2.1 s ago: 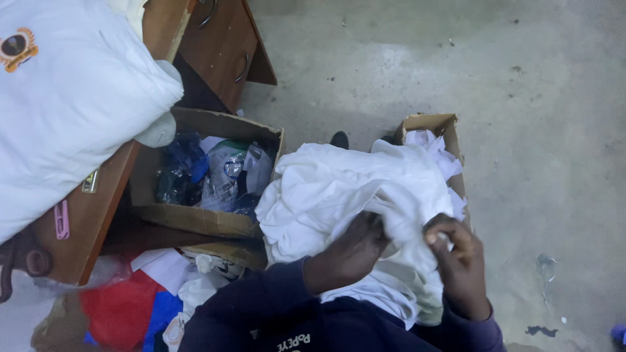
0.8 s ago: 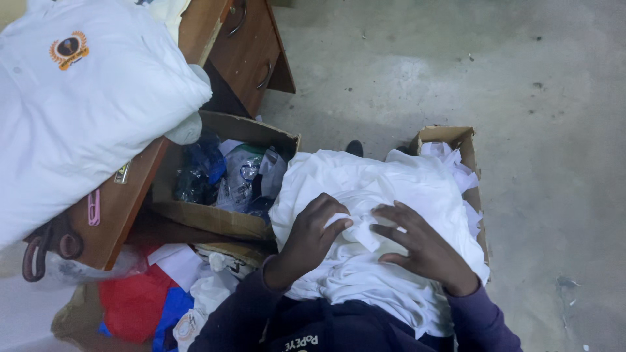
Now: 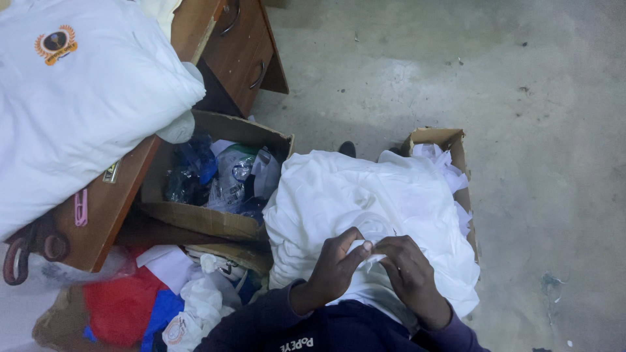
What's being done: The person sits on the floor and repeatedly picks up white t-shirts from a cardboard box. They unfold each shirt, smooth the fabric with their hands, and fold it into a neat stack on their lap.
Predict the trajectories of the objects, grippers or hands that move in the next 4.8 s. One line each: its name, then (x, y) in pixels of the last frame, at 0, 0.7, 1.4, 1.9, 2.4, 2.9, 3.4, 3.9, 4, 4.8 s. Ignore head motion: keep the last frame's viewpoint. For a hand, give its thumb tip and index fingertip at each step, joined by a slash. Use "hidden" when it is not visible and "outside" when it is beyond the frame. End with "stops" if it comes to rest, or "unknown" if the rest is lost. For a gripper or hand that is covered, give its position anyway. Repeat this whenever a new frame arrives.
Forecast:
left hand: (370, 242)/(360, 255) (369, 251)/(362, 247) (374, 261)/(368, 244) (372, 260)/(370, 253) (367, 250)/(366, 249) (367, 245)/(359, 252) (373, 268)/(371, 242) (369, 271)/(372, 251) (371, 276)/(373, 261) (329, 244)/(333, 237)
right hand: (380, 257)/(375, 249) (379, 251)/(374, 240) (389, 255)/(386, 256) (380, 260)/(378, 254) (386, 267)/(378, 264) (374, 258)/(370, 249) (373, 263)/(366, 255) (375, 263)/(381, 258) (378, 267)/(385, 266) (383, 233)/(383, 236)

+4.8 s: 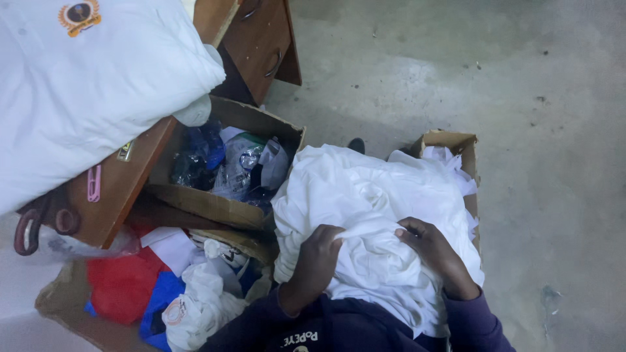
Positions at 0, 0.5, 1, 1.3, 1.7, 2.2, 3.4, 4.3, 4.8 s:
white polo shirt with orange crest: (372, 215) (372, 223) (369, 224) (367, 217) (373, 227) (373, 221) (357, 219) (369, 141) (405, 146)
left hand: (341, 240)/(344, 233) (340, 236)/(345, 231) (344, 252)/(343, 242) (380, 275)/(379, 263) (348, 269)/(353, 238) (305, 241)/(321, 228) (242, 216)/(247, 212) (248, 89)/(257, 76) (282, 165)/(295, 159)
right hand: (394, 232)/(394, 236) (415, 232)/(407, 236) (438, 228)/(434, 217) (381, 288)/(383, 257) (393, 267)/(387, 267) (400, 276)/(385, 261) (388, 273)/(382, 278) (500, 84)/(487, 78) (538, 203)/(512, 178)

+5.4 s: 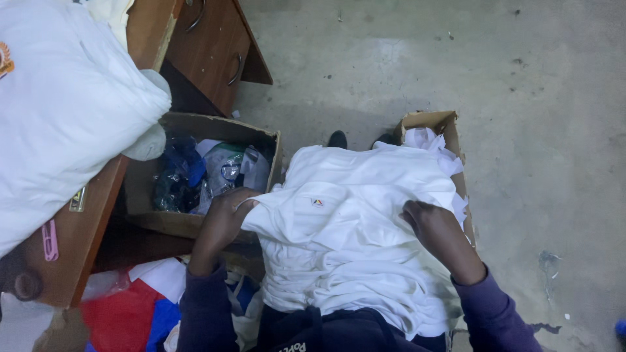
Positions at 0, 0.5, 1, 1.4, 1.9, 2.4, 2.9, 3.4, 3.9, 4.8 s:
white polo shirt with orange crest: (357, 200) (359, 192) (377, 199) (375, 206) (363, 211) (358, 213) (379, 148) (364, 158) (354, 215) (359, 208)
left hand: (256, 199)/(265, 196) (374, 207)/(368, 192) (399, 272)/(376, 267) (362, 226)/(349, 223) (264, 243)/(263, 243) (245, 244)/(253, 234) (252, 81)/(256, 71) (278, 197)/(287, 190) (330, 269)/(329, 263) (320, 268)/(323, 255)
right hand: (407, 217)/(405, 216) (376, 219)/(375, 185) (395, 210)/(393, 211) (431, 232)/(430, 231) (487, 265)/(500, 261) (430, 260)/(420, 250) (535, 93)/(529, 85) (490, 213)/(484, 207) (416, 261)/(407, 254) (418, 273)/(414, 269)

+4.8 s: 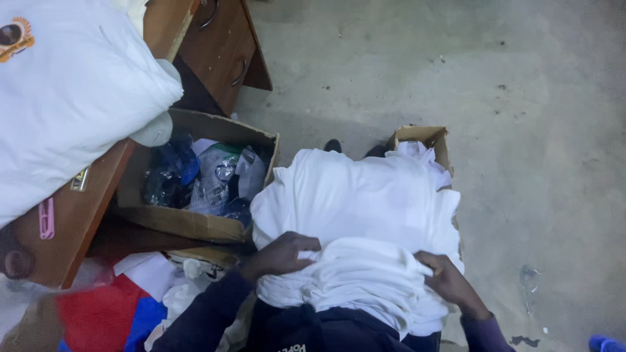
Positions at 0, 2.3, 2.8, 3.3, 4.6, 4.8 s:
white polo shirt with orange crest: (357, 205) (349, 216) stops
white polo shirt with orange crest: (183, 305) (174, 337) outside (278, 147) (366, 196) (364, 202)
left hand: (317, 263)/(319, 251) (160, 287)/(167, 293) outside/(204, 349) (296, 194)/(306, 189) (338, 228)/(342, 226) (347, 230)/(348, 219)
right hand: (410, 271)/(407, 267) (346, 283)/(320, 253) (345, 279)/(324, 262) (354, 237)/(349, 208) (383, 240)/(371, 225) (390, 245)/(382, 239)

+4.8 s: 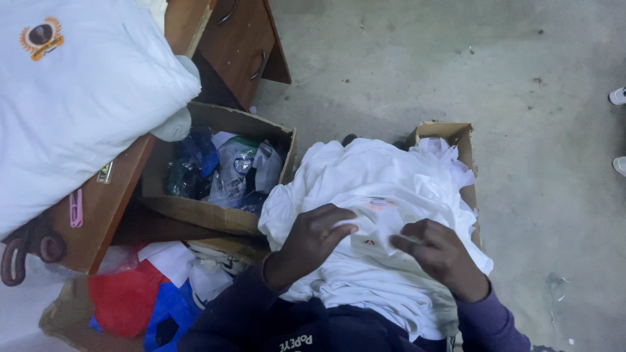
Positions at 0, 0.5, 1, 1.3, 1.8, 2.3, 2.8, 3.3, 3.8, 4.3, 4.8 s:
white polo shirt with orange crest: (372, 200) (372, 203) (370, 200) (371, 200) (370, 202) (368, 206) (384, 179) (426, 94) (372, 196) (376, 198) (374, 193)
left hand: (355, 228)/(357, 217) (372, 239)/(369, 242) (372, 248)/(374, 239) (369, 252)/(371, 237) (371, 257)/(368, 249) (317, 226)/(325, 218) (257, 151)/(263, 146) (254, 77)/(267, 71) (299, 224)/(304, 215) (360, 200)/(361, 200) (391, 231)/(398, 223)
right hand: (400, 245)/(391, 238) (382, 247)/(378, 236) (383, 252)/(375, 240) (377, 247)/(376, 243) (391, 260)/(390, 255) (434, 255)/(426, 228) (537, 195)/(527, 180) (606, 112)/(600, 103) (458, 245)/(456, 229) (422, 225)/(417, 220) (434, 210)/(427, 201)

